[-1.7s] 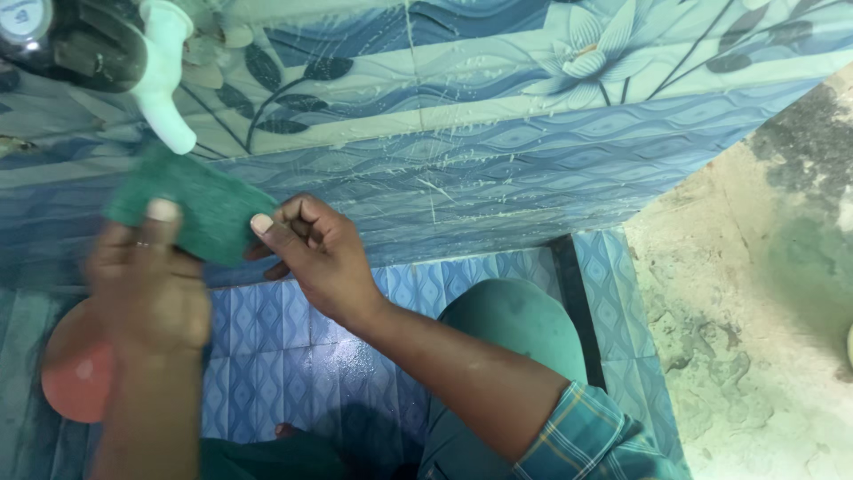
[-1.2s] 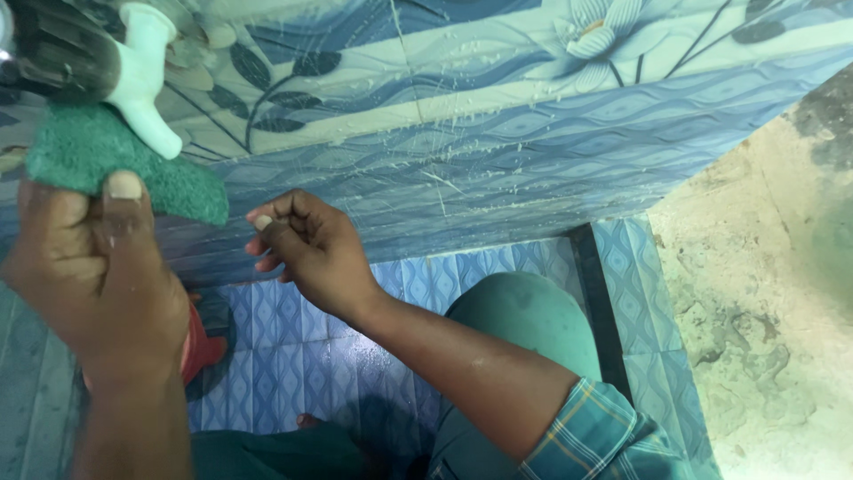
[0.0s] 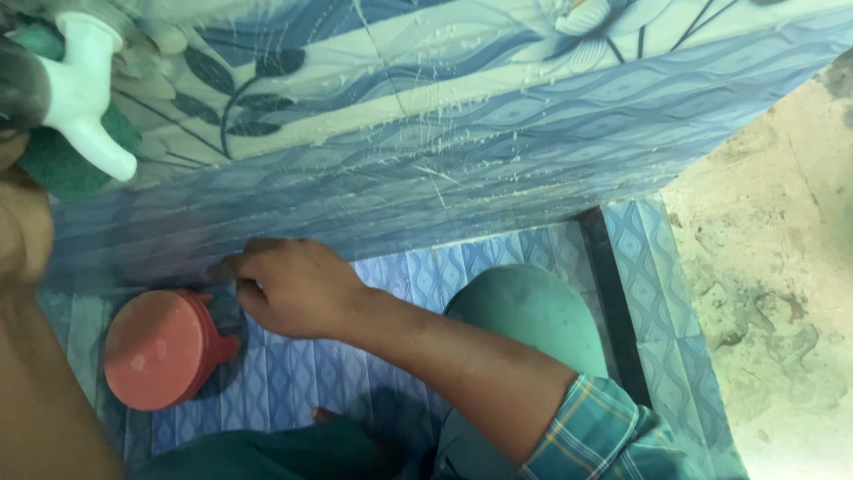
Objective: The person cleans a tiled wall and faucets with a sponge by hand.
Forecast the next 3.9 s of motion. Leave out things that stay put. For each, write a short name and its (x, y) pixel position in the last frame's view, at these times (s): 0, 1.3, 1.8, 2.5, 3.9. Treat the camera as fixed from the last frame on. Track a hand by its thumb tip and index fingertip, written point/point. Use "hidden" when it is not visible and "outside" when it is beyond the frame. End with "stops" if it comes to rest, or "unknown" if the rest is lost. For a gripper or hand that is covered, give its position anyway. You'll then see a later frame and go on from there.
green scouring sponge: (69, 149) (99, 180) (131, 115) (221, 204) (144, 32)
left hand: (42, 137)/(38, 95) (89, 185)/(89, 182) (94, 126)/(125, 123) (214, 222)/(219, 214) (269, 301)/(264, 279)
right hand: (248, 289)/(223, 274) (277, 319)/(261, 288) (292, 336)/(270, 303) (289, 209)/(254, 194) (189, 54)/outside

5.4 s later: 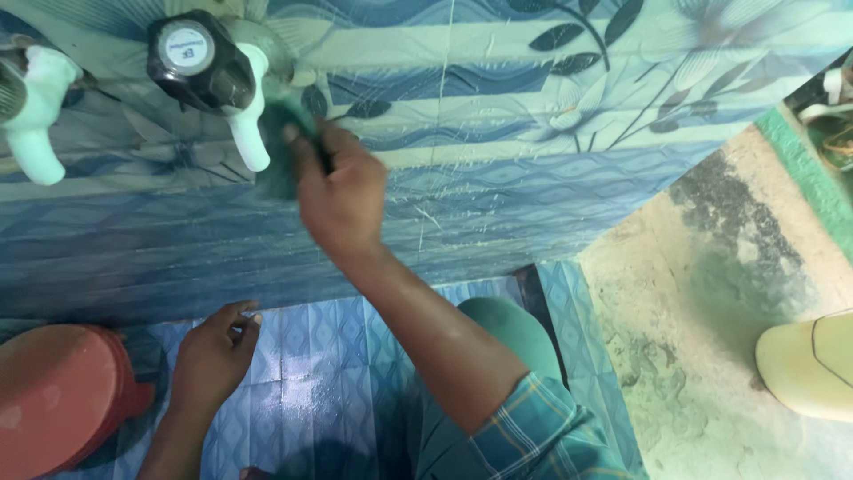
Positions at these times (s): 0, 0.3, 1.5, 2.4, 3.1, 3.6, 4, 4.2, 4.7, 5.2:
green scouring sponge: (283, 144) (291, 121) (275, 165) (240, 158) (175, 153) (187, 154) (151, 144) (193, 204) (253, 263) (245, 175)
left hand: (260, 322)/(254, 303) (259, 321)/(252, 303) (258, 327)/(254, 310) (204, 161)/(192, 155) (82, 139)/(100, 130) (133, 205)/(129, 195) (159, 153)/(155, 136) (156, 194)/(147, 172) (223, 268)/(226, 257) (214, 158)/(217, 186)
right hand: (284, 122)/(289, 103) (300, 102)/(298, 72) (285, 152)/(285, 136) (268, 255)/(266, 249) (272, 265)/(267, 260) (274, 268)/(272, 267) (265, 286)/(265, 282) (269, 285)/(276, 286) (267, 253)/(265, 244) (245, 148)/(273, 142)

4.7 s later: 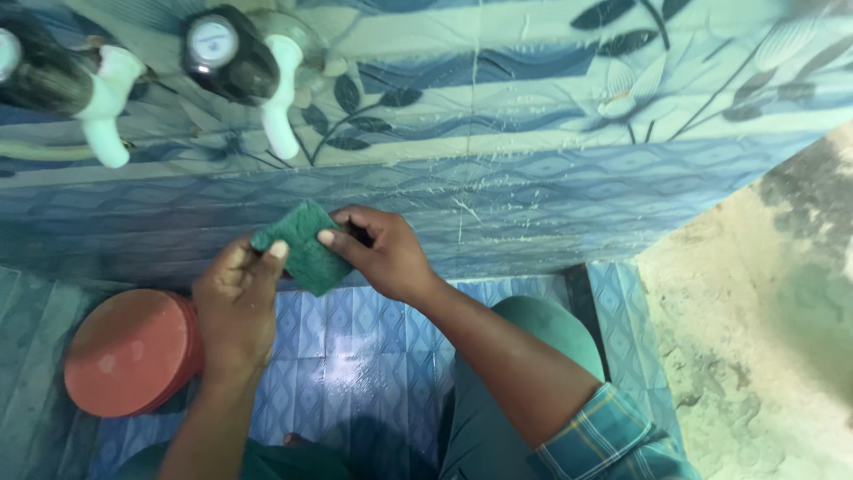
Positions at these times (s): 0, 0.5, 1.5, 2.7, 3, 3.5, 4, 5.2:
green scouring sponge: (307, 247) (307, 161) (308, 154) (302, 164) (302, 149) (332, 198) (288, 273) (303, 158)
left hand: (280, 250)/(283, 239) (280, 143)/(280, 171) (270, 115)/(284, 161) (255, 106)/(285, 138) (256, 95)/(281, 139) (312, 176)/(302, 220) (262, 276)/(271, 270) (285, 294)/(287, 279)
right hand: (320, 238)/(318, 229) (308, 135)/(334, 130) (299, 120)/(327, 118) (280, 112)/(302, 107) (285, 100)/(309, 100) (325, 170)/(342, 169) (309, 262)/(309, 245) (307, 130)/(317, 113)

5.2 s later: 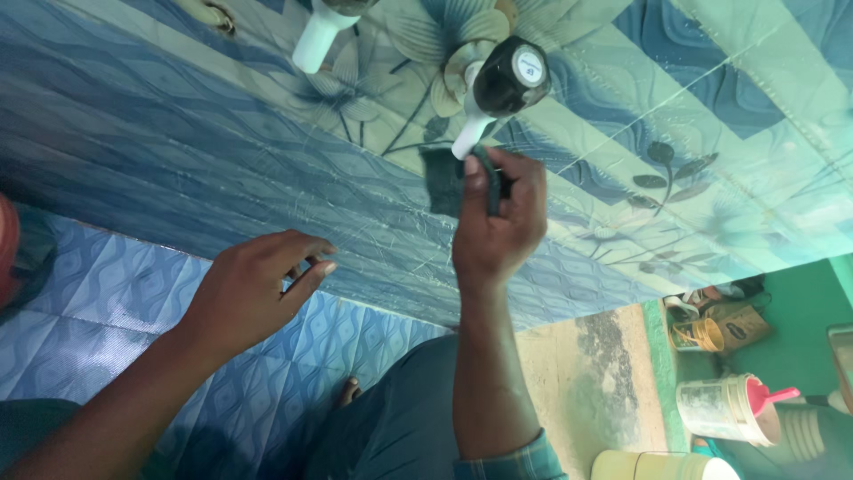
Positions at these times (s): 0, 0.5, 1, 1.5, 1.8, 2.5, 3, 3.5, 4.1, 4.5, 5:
green scouring sponge: (454, 180) (457, 186) (446, 201) (476, 175) (469, 172) (429, 216) (408, 239) (344, 274) (335, 267) (281, 163) (263, 146)
left hand: (332, 272)/(329, 257) (324, 272)/(322, 256) (323, 267)/(318, 253) (321, 277)/(314, 266) (318, 282)/(311, 271) (316, 277)/(308, 262) (311, 274)/(306, 257) (322, 261)/(327, 261) (314, 242)/(313, 233) (261, 114)/(252, 112) (238, 84)/(229, 91)
right hand: (477, 165)/(491, 159) (471, 164)/(470, 161) (467, 174)/(481, 167) (493, 158)/(492, 159) (479, 165)/(471, 150) (469, 169)/(462, 156) (420, 217)/(422, 208) (355, 255)/(346, 252) (336, 256)/(341, 241) (319, 262)/(313, 253) (317, 274)/(315, 270)

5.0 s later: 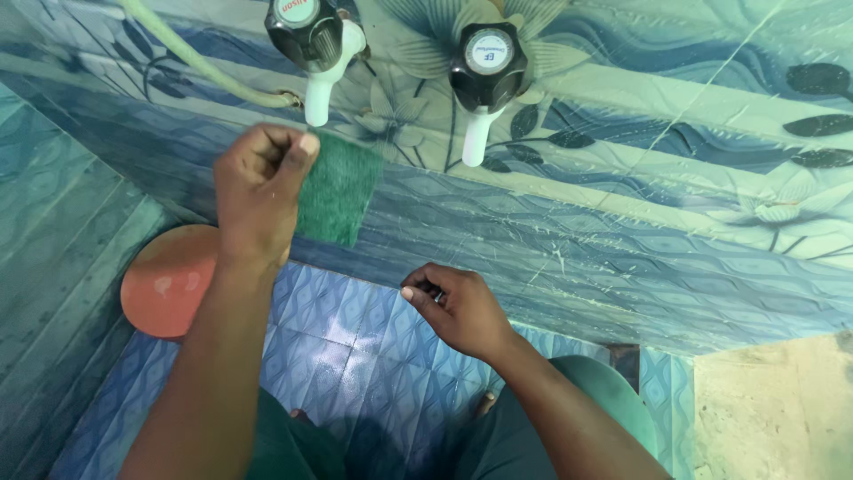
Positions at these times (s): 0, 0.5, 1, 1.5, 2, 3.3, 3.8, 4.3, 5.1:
green scouring sponge: (335, 187) (338, 183) (334, 177) (339, 177) (315, 163) (290, 177) (381, 273) (353, 149) (354, 171)
left hand: (306, 142)/(302, 148) (308, 131)/(303, 139) (302, 125)/(298, 137) (311, 123)/(304, 133) (295, 98)/(287, 116) (279, 123)/(263, 147) (373, 241)/(369, 242) (338, 228)/(345, 215) (334, 210)/(345, 192)
right hand: (404, 295)/(407, 291) (404, 301)/(407, 297) (407, 299)/(411, 294) (409, 298)/(414, 288) (412, 298)/(418, 290) (412, 301)/(418, 291) (410, 271)/(408, 245) (347, 122)/(370, 115) (340, 125)/(370, 137)

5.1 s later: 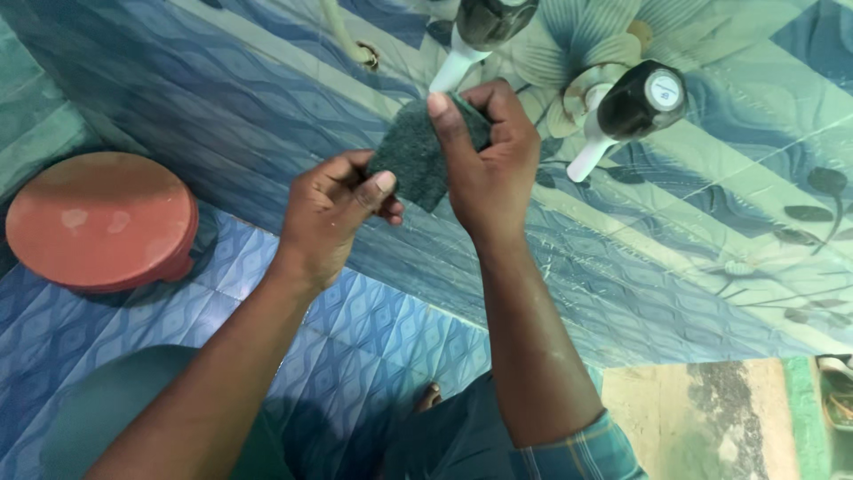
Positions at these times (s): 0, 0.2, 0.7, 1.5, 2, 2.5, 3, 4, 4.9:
green scouring sponge: (421, 149) (419, 154) (425, 128) (440, 166) (425, 138) (441, 122) (473, 113) (428, 182) (481, 71)
right hand: (438, 103)/(454, 121) (432, 101)/(450, 119) (442, 83)/(457, 106) (461, 126)/(477, 148) (441, 108)/(462, 116) (467, 84)/(476, 106) (512, 84)/(515, 75) (451, 177)/(452, 159) (485, 69)/(498, 26)

